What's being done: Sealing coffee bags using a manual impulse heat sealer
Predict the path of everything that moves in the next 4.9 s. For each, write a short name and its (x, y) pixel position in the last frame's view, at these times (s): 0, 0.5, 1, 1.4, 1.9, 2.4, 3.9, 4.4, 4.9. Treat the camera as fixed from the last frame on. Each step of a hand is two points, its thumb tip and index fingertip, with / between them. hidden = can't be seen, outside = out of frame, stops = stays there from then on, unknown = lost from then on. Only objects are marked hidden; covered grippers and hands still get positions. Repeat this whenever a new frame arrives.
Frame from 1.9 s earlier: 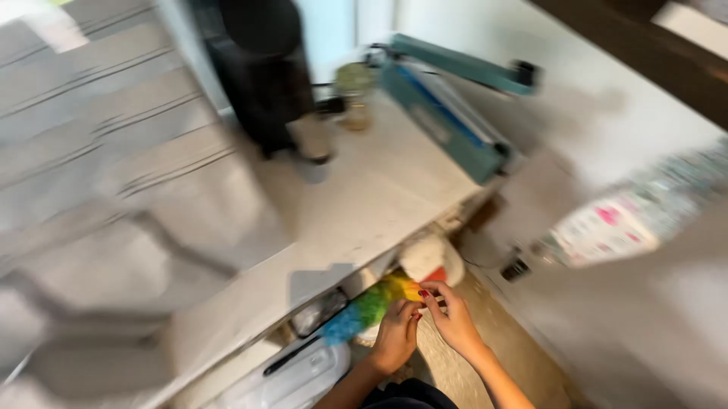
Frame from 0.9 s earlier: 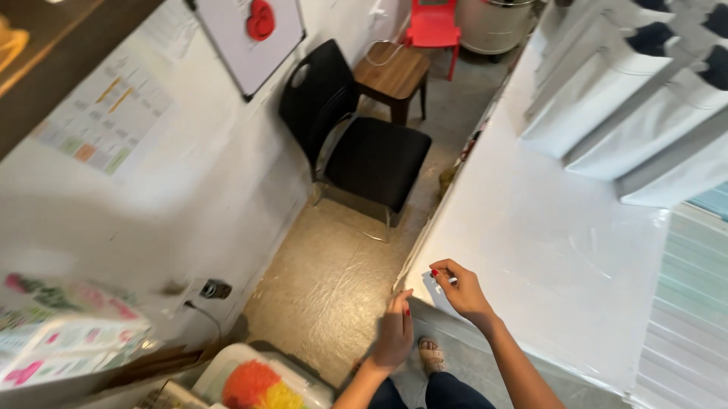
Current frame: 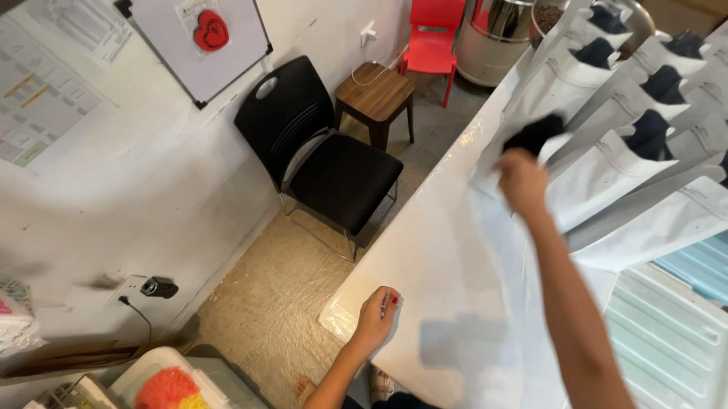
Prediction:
white coffee bag: (521, 153) (412, 280) (404, 291) (407, 304) (403, 303) (446, 322) (453, 322) (450, 314) (450, 290)
left hand: (390, 301)/(399, 299) (413, 322)/(386, 296) (383, 322)/(380, 332) (378, 319)/(371, 326) (384, 275)/(403, 268) (429, 345)/(423, 326) (445, 314)/(446, 315) (443, 303)/(445, 302) (440, 283)/(436, 281)
right hand: (510, 176)/(495, 166) (425, 316)/(427, 328) (434, 308)/(433, 307) (439, 306)/(433, 298) (424, 331)/(428, 331) (486, 336)/(478, 322) (465, 316)/(465, 317) (466, 303)/(463, 306) (463, 279)/(469, 276)

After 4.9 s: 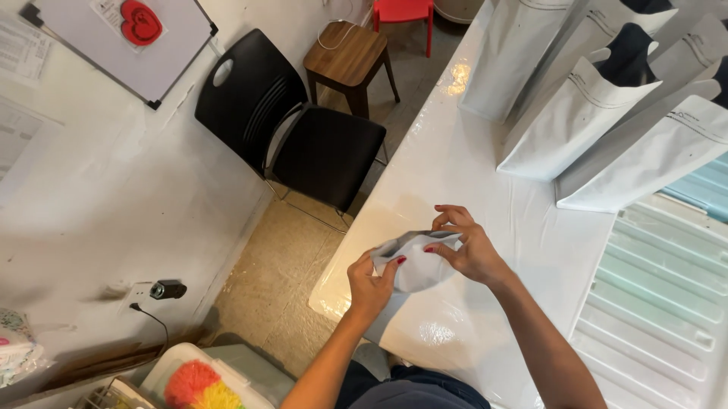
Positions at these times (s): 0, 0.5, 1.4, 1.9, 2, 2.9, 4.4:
white coffee bag: (416, 260) (411, 256) (411, 257) (409, 242) (410, 242) outside outside
left hand: (401, 256)/(397, 254) (398, 284)/(379, 277) (399, 295)/(363, 237) (395, 282)/(357, 255) (393, 262)/(353, 224) outside outside
right hand: (425, 247)/(432, 243) (451, 259)/(452, 243) (423, 296)/(446, 281) (476, 244)/(461, 226) (435, 268)/(442, 224) outside outside

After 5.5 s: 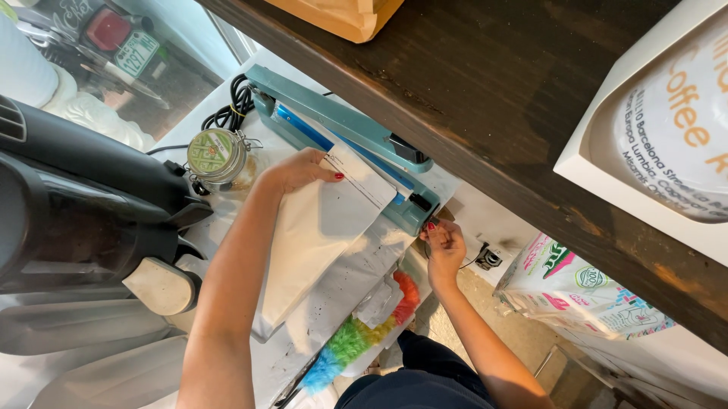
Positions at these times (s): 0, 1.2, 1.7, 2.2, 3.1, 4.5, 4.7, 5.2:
white coffee bag: (322, 233) (316, 232) (317, 231) (302, 245) (251, 289) (326, 229) stops
left hand: (346, 179)/(346, 171) (327, 167)/(328, 164) (338, 169)/(338, 167) (327, 191)/(334, 183) (247, 235)/(245, 237) (345, 169)/(341, 165) (344, 168)/(341, 171) (350, 169)/(347, 166)
right hand: (432, 225)/(437, 221) (385, 213)/(396, 193) (426, 154)/(439, 148) (343, 212)/(353, 220) (273, 273)/(309, 291) (408, 225)/(411, 229) (478, 151)/(480, 130) (365, 144)/(366, 125)

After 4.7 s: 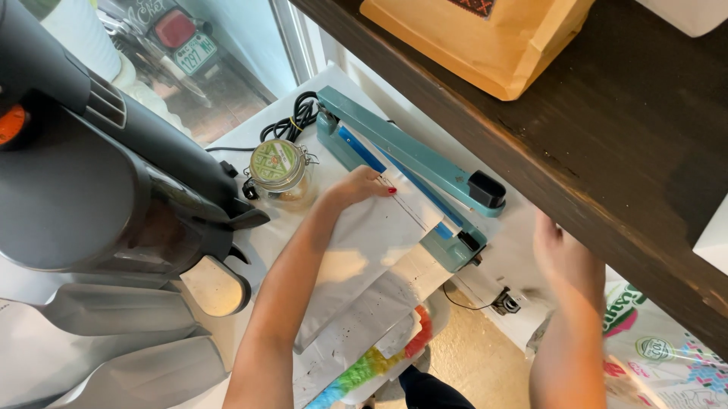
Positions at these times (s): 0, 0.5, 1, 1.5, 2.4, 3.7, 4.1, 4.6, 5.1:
white coffee bag: (364, 248) (367, 247) (366, 246) (360, 251) (360, 248) (394, 302) (399, 299) (370, 267) (370, 241)
left hand: (395, 191)/(389, 193) (399, 192)/(394, 189) (403, 192)/(396, 190) (404, 193)/(396, 190) (398, 205)/(395, 192) (382, 290)/(373, 278) (381, 270)/(376, 271) (375, 222)/(369, 218) (386, 186)/(381, 188)
right hand: (556, 199)/(556, 178) (439, 174)/(437, 155) (437, 192)/(435, 169) (427, 213)/(438, 180) (425, 202)/(442, 173) (419, 270)/(412, 295) (403, 299)/(411, 298) (408, 252)/(390, 262) (417, 216)/(402, 222)

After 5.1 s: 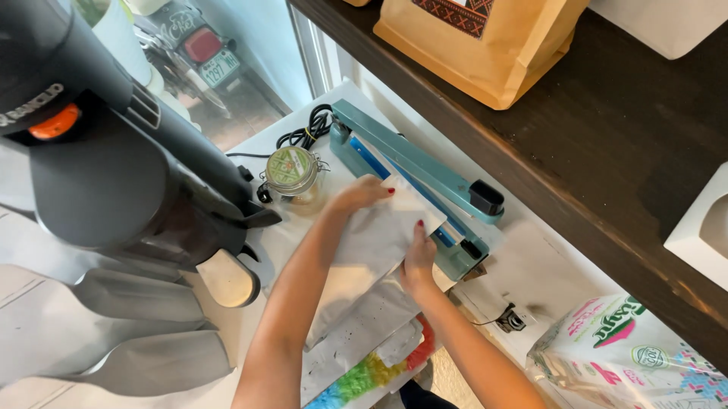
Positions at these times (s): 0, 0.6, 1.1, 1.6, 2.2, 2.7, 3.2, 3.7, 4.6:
white coffee bag: (373, 244) (371, 249) (373, 250) (367, 253) (367, 256) (371, 251) (354, 264) (330, 292) (342, 318)
teal impulse heat sealer: (414, 178) (414, 178) (414, 178) (400, 182) (402, 188) (407, 184) (421, 160) stops
left hand: (391, 193)/(387, 195) (397, 200)/(394, 203) (396, 197)/(393, 202) (399, 196)/(394, 198) (401, 200)/(396, 203) (391, 198)/(388, 200) (351, 204)/(352, 198) (287, 246)/(300, 252) (326, 348)/(312, 318)
right hand: (418, 220)/(404, 226) (407, 251)/(405, 264) (461, 168)/(467, 163) (427, 211)/(440, 178) (423, 225)/(445, 192) (422, 189)/(438, 175) (458, 188)/(472, 159) (363, 236)/(368, 239) (329, 241)/(339, 229)

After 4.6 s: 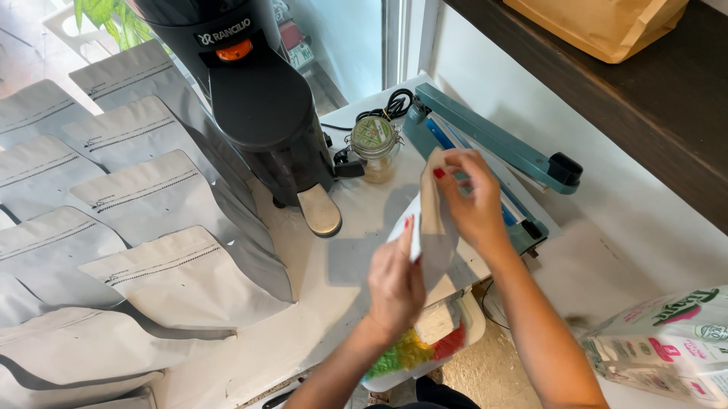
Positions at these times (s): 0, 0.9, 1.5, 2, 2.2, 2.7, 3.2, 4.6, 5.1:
white coffee bag: (432, 233) (463, 237) (440, 241) (413, 269) (343, 320) outside outside hidden hidden
left hand: (415, 255)/(410, 226) (479, 259)/(445, 199) (419, 200)/(416, 181) (371, 252)/(374, 264) (294, 311)/(295, 340) outside outside outside outside
right hand: (433, 166)/(437, 163) (509, 212)/(494, 229) (497, 185)/(485, 200) (450, 242)/(449, 242) (373, 278)/(380, 281) (98, 387)/(102, 378) outside outside unknown

